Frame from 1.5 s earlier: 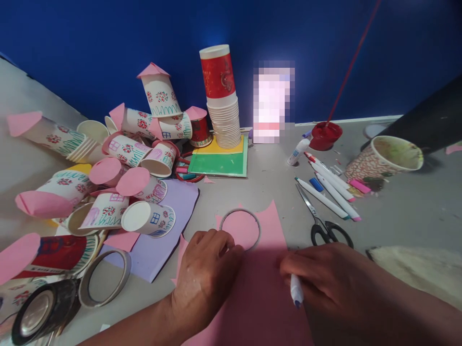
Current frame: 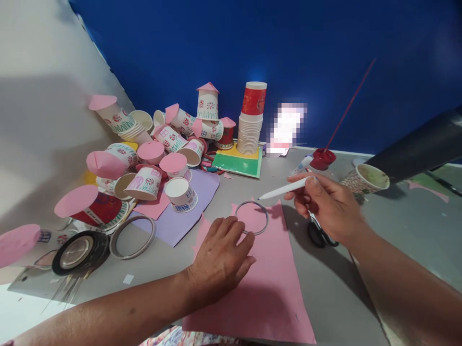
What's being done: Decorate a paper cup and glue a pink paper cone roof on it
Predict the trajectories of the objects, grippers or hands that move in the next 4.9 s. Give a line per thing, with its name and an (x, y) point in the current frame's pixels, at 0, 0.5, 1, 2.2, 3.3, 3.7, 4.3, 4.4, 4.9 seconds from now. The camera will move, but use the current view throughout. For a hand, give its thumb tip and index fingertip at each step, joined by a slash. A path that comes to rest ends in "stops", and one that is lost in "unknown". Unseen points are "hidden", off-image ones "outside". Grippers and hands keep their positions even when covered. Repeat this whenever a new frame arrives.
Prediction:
white marker with blue end: (286, 188) (283, 197) (279, 199) (283, 198) (256, 202) (265, 199) (263, 199) (261, 198) (252, 201)
right hand: (305, 177)/(289, 182) (280, 200)/(273, 195) (277, 203)/(269, 199) (279, 202)/(271, 197) (252, 201)/(251, 205) (259, 199)/(257, 203) (256, 202)/(266, 210) (255, 202)/(266, 211) (244, 192)/(253, 205)

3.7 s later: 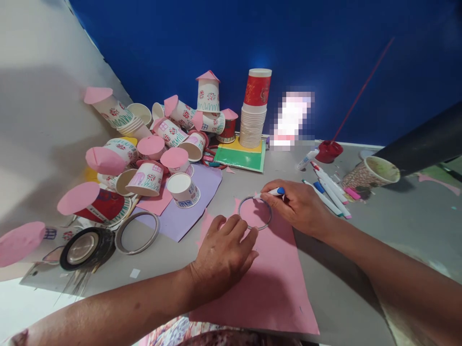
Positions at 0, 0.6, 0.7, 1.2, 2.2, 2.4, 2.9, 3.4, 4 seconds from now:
thin metal ring: (255, 212) (256, 213) (256, 213) (257, 212) (261, 211) (216, 241) (191, 254) (190, 248) (195, 254)
pink paper sheet: (258, 268) (258, 268) (258, 268) (258, 268) (258, 268) (258, 268) (258, 268) (282, 199) (274, 200)
white marker with blue end: (269, 194) (267, 193) (266, 193) (256, 196) (329, 194) (298, 206) (284, 205) (340, 199) (359, 190)
left hand: (255, 250)/(254, 237) (255, 249)/(250, 244) (254, 248)/(249, 245) (255, 248)/(250, 246) (247, 226)/(249, 184) (208, 251)/(205, 208) (191, 267)/(182, 227) (194, 259)/(186, 228) (264, 224)/(249, 206)
right hand: (263, 194)/(261, 198) (260, 197)/(270, 205) (259, 197)/(270, 206) (248, 187)/(257, 200) (321, 201)/(307, 194) (300, 219)/(286, 215) (290, 227)/(284, 227) (322, 201)/(317, 202) (335, 205)/(331, 196)

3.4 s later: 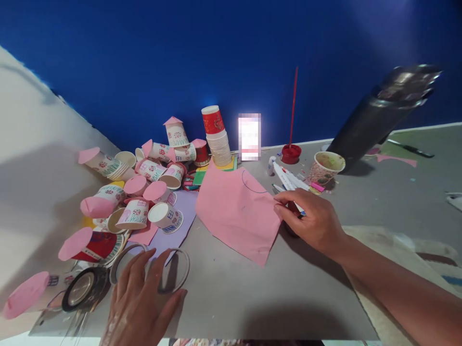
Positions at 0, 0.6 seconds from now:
pink paper sheet: (238, 211) (227, 215)
white marker with blue end: (290, 200) (294, 191)
left hand: (178, 280)/(170, 253) (224, 237)/(220, 222)

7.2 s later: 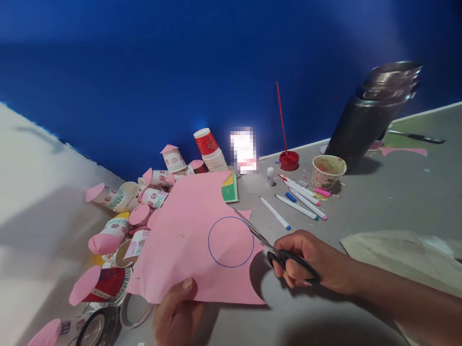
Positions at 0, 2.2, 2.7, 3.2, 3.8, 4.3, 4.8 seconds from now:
pink paper sheet: (196, 242) (187, 252) (186, 254) (185, 253) (185, 250) (191, 247) (191, 248)
black-handled scissors: (274, 251) (275, 270) (275, 272) (275, 273) (275, 277) stops
left hand: (191, 280)/(184, 272) (163, 285)/(166, 250) (163, 287)/(163, 251) (159, 270)/(161, 247) (161, 268)/(155, 236) (169, 264)/(162, 231) (169, 264)/(163, 232)
right hand: (280, 276)/(283, 278) (287, 302)/(292, 299) (289, 308)/(295, 302) (293, 311)/(297, 306) (289, 314)/(296, 309) (294, 312)/(299, 306) (296, 313)/(299, 310)

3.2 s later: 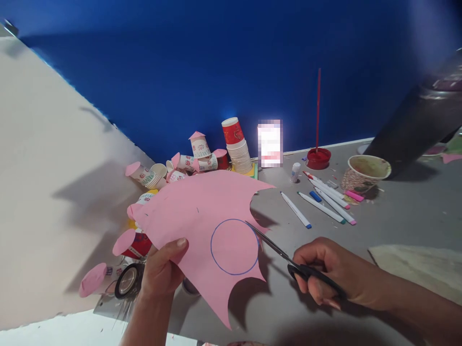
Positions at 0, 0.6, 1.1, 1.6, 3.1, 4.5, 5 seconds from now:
pink paper sheet: (207, 228) (208, 225) (213, 224) (213, 225) (219, 227) stops
black-handled scissors: (291, 261) (291, 264) (293, 264) (294, 266) (294, 275) (296, 280) (297, 281)
left hand: (186, 236)/(187, 219) (188, 235)/(183, 209) (195, 233)/(188, 206) (194, 234)/(189, 207) (196, 236)/(197, 217) (200, 235)/(200, 230) (200, 237)/(193, 242)
right hand: (307, 297)/(311, 294) (303, 298)/(311, 296) (308, 298)/(314, 294) (310, 300)/(313, 298) (311, 316)/(321, 311) (315, 320)/(321, 316) (321, 322)/(325, 317)

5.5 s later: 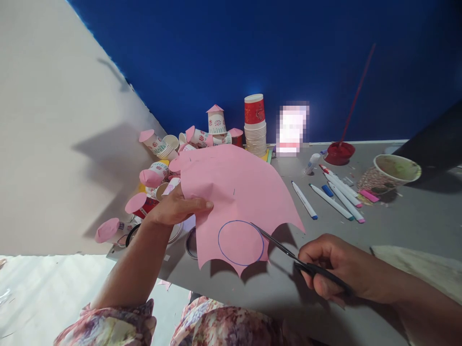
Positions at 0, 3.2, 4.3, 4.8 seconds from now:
pink paper sheet: (236, 202) (251, 184) stops
black-handled scissors: (296, 259) (289, 234) stops
left hand: (214, 207)/(213, 206) (256, 200)/(253, 219) (259, 207)/(259, 223) (256, 210)/(258, 227)
right hand: (312, 296)/(318, 292) (286, 246)/(295, 260) (290, 245)/(296, 263) (288, 245)/(299, 263)

